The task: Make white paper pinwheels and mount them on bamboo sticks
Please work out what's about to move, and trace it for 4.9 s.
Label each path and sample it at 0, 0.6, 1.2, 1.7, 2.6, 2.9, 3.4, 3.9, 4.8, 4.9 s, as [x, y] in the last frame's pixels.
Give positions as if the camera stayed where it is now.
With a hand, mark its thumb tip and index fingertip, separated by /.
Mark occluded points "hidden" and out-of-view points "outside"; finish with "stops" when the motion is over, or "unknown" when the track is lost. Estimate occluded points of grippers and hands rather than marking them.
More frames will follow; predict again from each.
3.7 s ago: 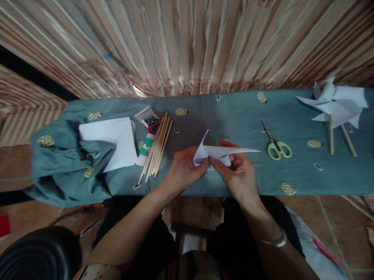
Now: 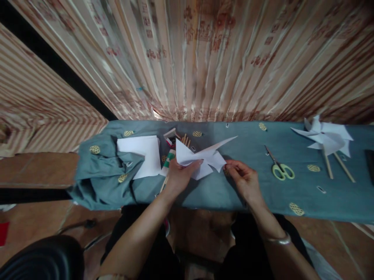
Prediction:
white paper pinwheel: [202, 158] [137, 131] [128, 131] [128, 131] [189, 152] [202, 157] [209, 163] [221, 184] [239, 179] [240, 179]
left hand: [201, 160]/[197, 158] [136, 133]/[132, 128] [128, 133]/[124, 127] [129, 134]/[125, 128] [190, 155]/[189, 152] [203, 160]/[199, 154] [209, 164]/[208, 164] [186, 161]/[190, 155] [224, 173]/[223, 172] [224, 174]/[223, 174]
right hand: [225, 165]/[223, 164] [205, 161]/[202, 159] [182, 149]/[176, 149] [181, 143]/[177, 141] [192, 155]/[196, 153] [201, 162]/[202, 157] [211, 164]/[212, 162] [225, 188]/[224, 185] [249, 180]/[243, 176] [251, 179]/[244, 175]

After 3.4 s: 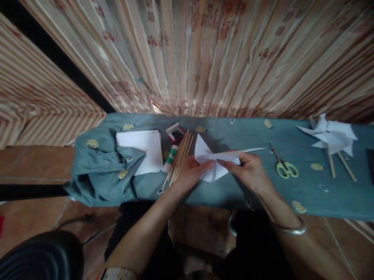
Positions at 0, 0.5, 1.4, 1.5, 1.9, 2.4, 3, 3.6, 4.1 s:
white paper pinwheel: [215, 160] [227, 181] [247, 176] [249, 177] [251, 175] [250, 175] [243, 166] [240, 165] [247, 165]
bamboo stick: hidden hidden [230, 164] [232, 164] [240, 164] hidden hidden hidden hidden
left hand: [217, 161]/[214, 161] [189, 157]/[193, 151] [230, 170]/[229, 169] [230, 172]/[229, 171] [234, 170]/[233, 176] [236, 174]/[224, 184] [230, 174]/[228, 182] [228, 175]/[231, 178] [235, 178]/[236, 182]
right hand: [217, 161]/[218, 159] [232, 185]/[230, 183] [258, 179]/[252, 174] [260, 177]/[253, 173] [264, 176]/[259, 169] [264, 175]/[257, 170] [249, 171]/[246, 168] [243, 166]/[241, 165] [251, 167]/[246, 162]

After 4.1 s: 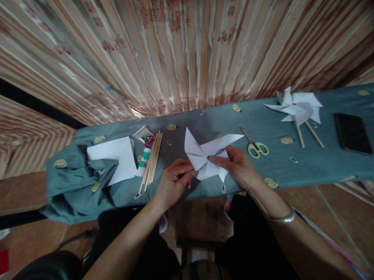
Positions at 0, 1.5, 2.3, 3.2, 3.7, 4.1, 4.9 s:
white paper pinwheel: [207, 156] [213, 158] [207, 164] [199, 167] stops
bamboo stick: hidden [198, 173] [188, 200] [189, 210] [193, 213] stops
left hand: [196, 171]/[200, 175] [202, 177]/[206, 169] [199, 185]/[204, 183] [196, 190]/[199, 189] [199, 190]/[200, 193] [199, 198]/[203, 202] [199, 209]/[205, 210]
right hand: [208, 158]/[208, 153] [214, 161]/[215, 156] [207, 166]/[206, 162] [199, 168]/[198, 158] stops

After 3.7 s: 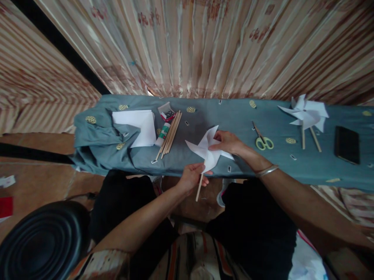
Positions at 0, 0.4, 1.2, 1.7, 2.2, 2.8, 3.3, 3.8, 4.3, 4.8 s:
bamboo stick: [201, 180] [203, 182] [203, 181] [204, 180] [204, 180] [205, 175] stops
left hand: [209, 163]/[210, 167] [208, 170]/[211, 174] [209, 176]/[212, 181] stops

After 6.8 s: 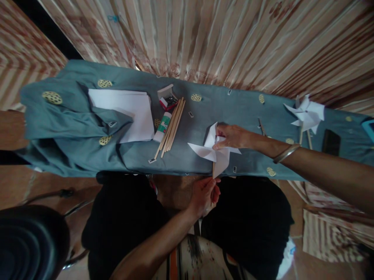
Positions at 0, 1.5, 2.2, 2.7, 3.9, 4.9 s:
white paper pinwheel: [213, 149] [257, 72] [238, 76] [234, 81] [243, 91] [246, 85]
bamboo stick: [213, 175] [237, 122] [225, 114] [223, 119] [225, 129] [225, 123]
left hand: [220, 177]/[221, 182] [250, 123]/[242, 125] [229, 128]/[224, 124] [224, 132]/[220, 130] stops
right hand: [214, 148]/[217, 139] [244, 129]/[237, 127] [215, 138]/[210, 140] [230, 131]/[224, 129] [284, 108]/[268, 116] [260, 114]/[249, 120]

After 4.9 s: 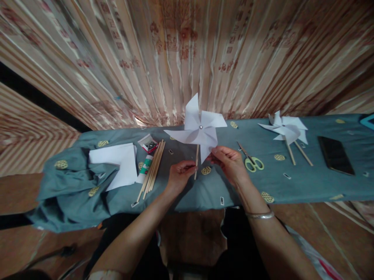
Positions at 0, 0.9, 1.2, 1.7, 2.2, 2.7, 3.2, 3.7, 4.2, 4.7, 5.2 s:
white paper pinwheel: [200, 128] [205, 130] [203, 128] [202, 129] [209, 133] [204, 130] [204, 130] [210, 133] [209, 133] [205, 131] [202, 130]
bamboo stick: [197, 157] [198, 162] [197, 158] [196, 163] [200, 166] [198, 160] [198, 165] [200, 167] [199, 166] [198, 163] [198, 159]
right hand: [211, 150]/[211, 154] [224, 145]/[226, 143] [216, 151]/[215, 155] [205, 157]/[203, 165] [229, 140]/[229, 138] [219, 148]/[218, 152] [202, 156]/[202, 161] [245, 135]/[242, 137] [232, 141]/[233, 142] [224, 147]/[224, 151] [216, 154]/[214, 158]

